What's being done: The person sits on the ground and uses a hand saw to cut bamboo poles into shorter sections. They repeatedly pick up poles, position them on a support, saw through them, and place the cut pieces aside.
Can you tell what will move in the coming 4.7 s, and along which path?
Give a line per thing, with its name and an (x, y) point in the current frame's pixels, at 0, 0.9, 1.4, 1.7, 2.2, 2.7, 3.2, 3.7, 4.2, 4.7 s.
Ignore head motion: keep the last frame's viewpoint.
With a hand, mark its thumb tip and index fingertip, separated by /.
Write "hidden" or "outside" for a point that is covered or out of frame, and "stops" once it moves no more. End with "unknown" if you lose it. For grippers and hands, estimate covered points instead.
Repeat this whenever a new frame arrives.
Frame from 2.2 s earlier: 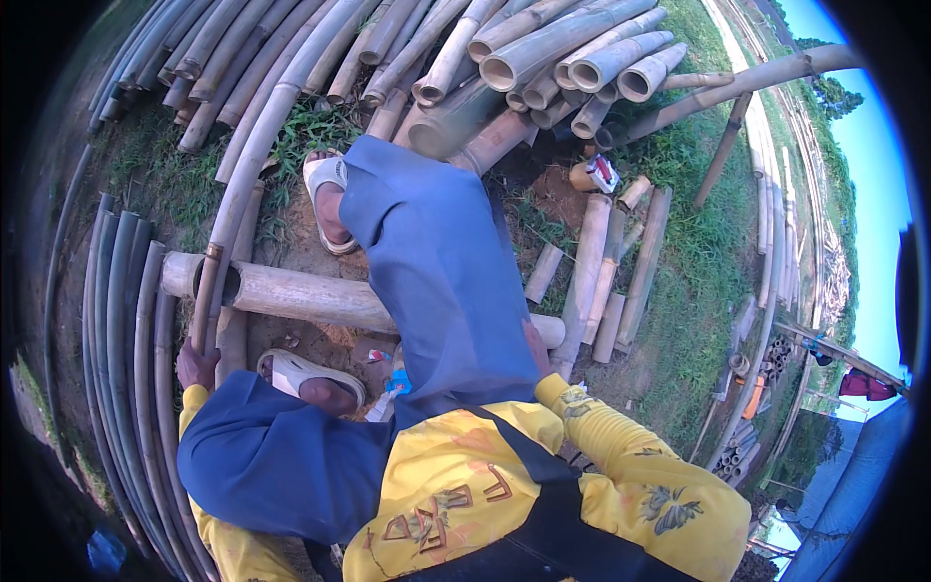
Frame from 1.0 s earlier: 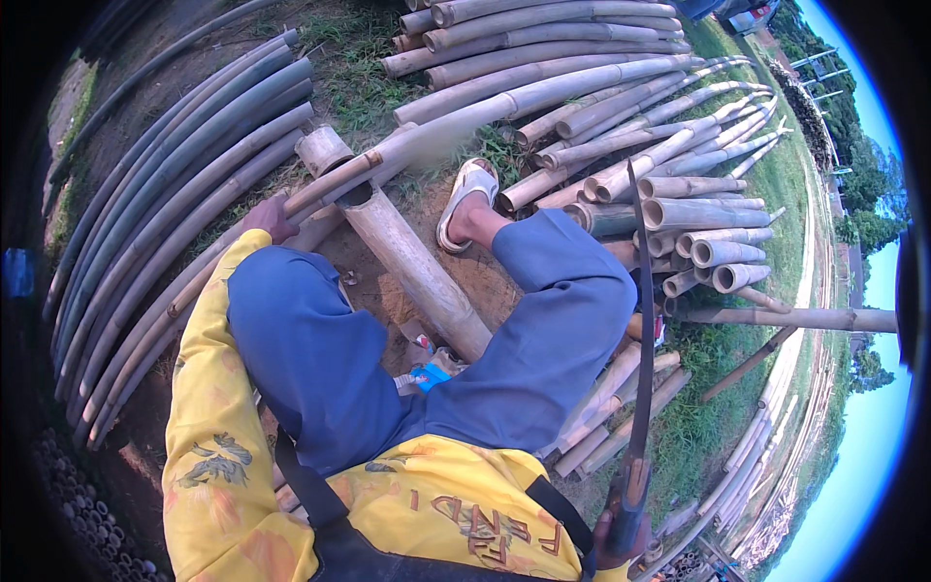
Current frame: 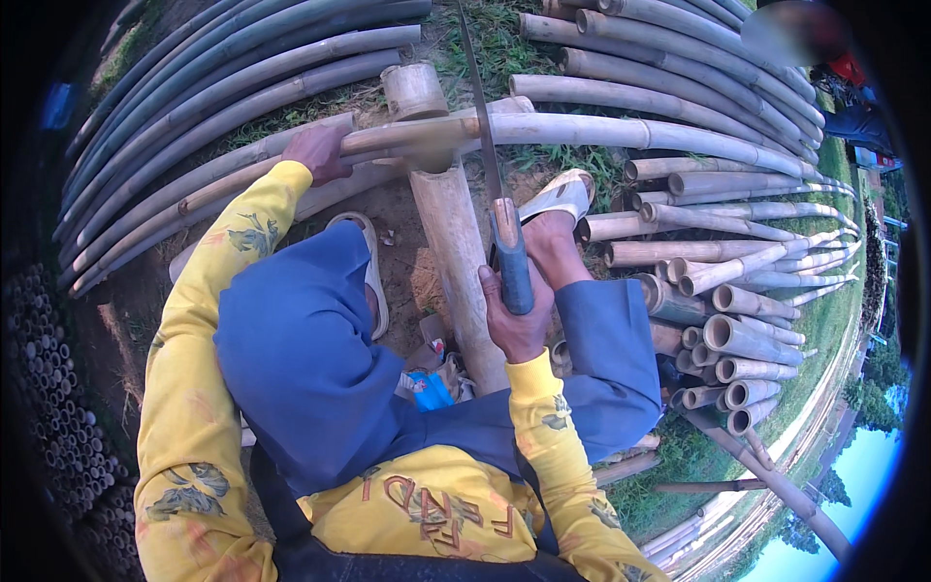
hand saw with blue-gray handle: (493, 178) (490, 141) (492, 152) (502, 224) (500, 176) (494, 142) (494, 146) (495, 148) (513, 257) (519, 274)
thin brown split bamboo measuring stick: (298, 157) (298, 157) (299, 159) (300, 159) (300, 161) (265, 205) (271, 237) (279, 294) stops
long pale bamboo pole: (487, 129) (491, 125) (493, 127) (489, 127) (492, 129) (467, 125) (467, 125) (477, 125) (481, 125) (484, 131)
left hand: (347, 169)/(341, 141) (349, 169)/(344, 142) (347, 170)/(342, 143) (348, 173)/(344, 143) (346, 173)/(342, 142) (340, 220)/(327, 200) (326, 234)/(318, 213) (345, 191)/(341, 155) (364, 167)/(348, 142) (366, 169)/(350, 144)
right hand: (486, 275)/(497, 264) (490, 251)/(495, 245) (492, 262)/(498, 256) (496, 325)/(501, 315) (506, 287)/(510, 281) (497, 238)/(505, 244) (496, 237)/(506, 243) (496, 241)/(503, 241) (517, 366)/(522, 351) (516, 371)/(522, 345)

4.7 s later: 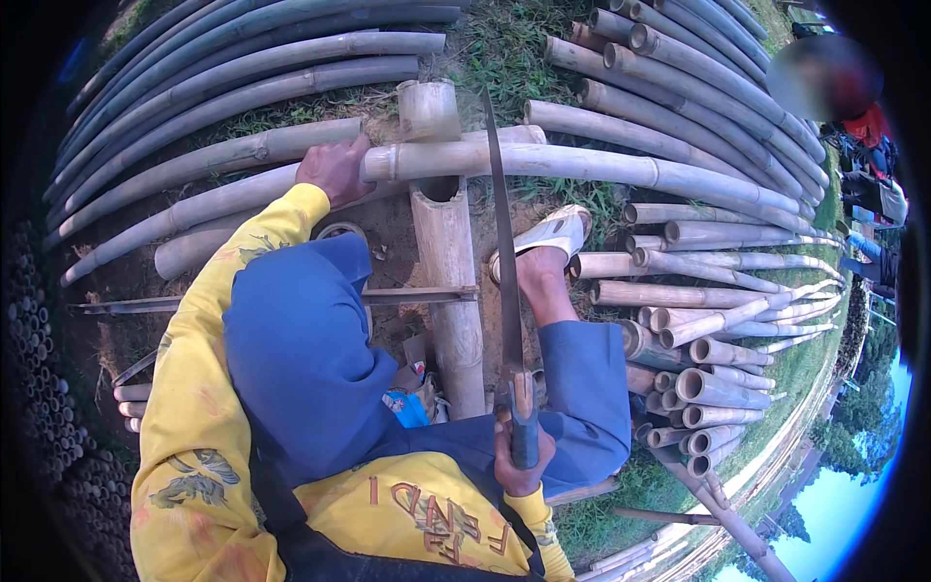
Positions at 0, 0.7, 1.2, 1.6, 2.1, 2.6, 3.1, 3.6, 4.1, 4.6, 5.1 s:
hand saw with blue-gray handle: (512, 313) (503, 187) (502, 183) (509, 182) (506, 204) (514, 317) (506, 248) (506, 229) (502, 242) (504, 184) (505, 178)
right hand: (497, 405)/(506, 382) (494, 304)/(501, 300) (496, 297)/(503, 291) (501, 298)/(508, 292) (501, 326)/(506, 322) (508, 424)/(516, 414) (494, 346)/(501, 339) (489, 328)/(498, 316) (490, 360)/(499, 356) (496, 291)/(504, 288) (504, 292)/(512, 293)

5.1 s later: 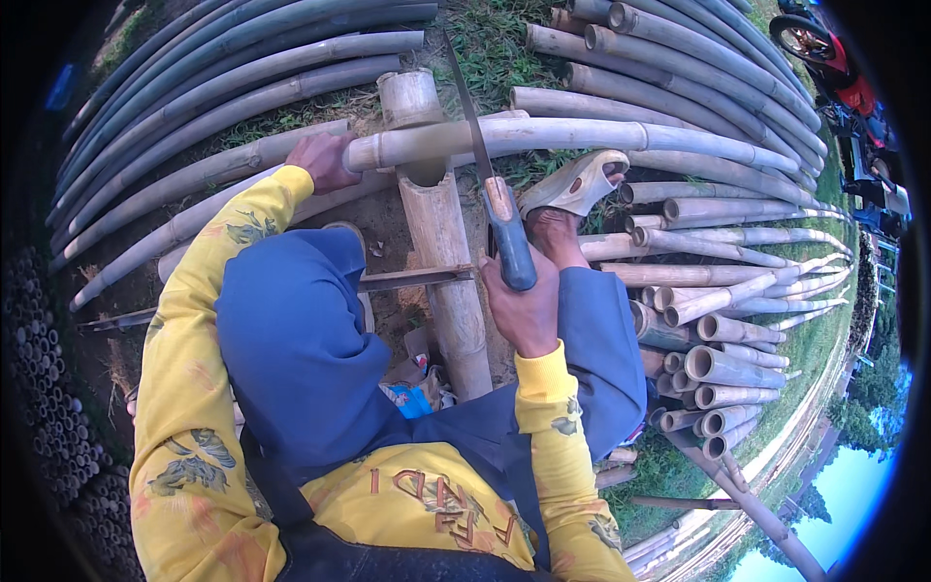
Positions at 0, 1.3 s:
hand saw with blue-gray handle: (483, 163) (497, 225)
right hand: (492, 277)/(501, 278) (497, 329)/(509, 326)

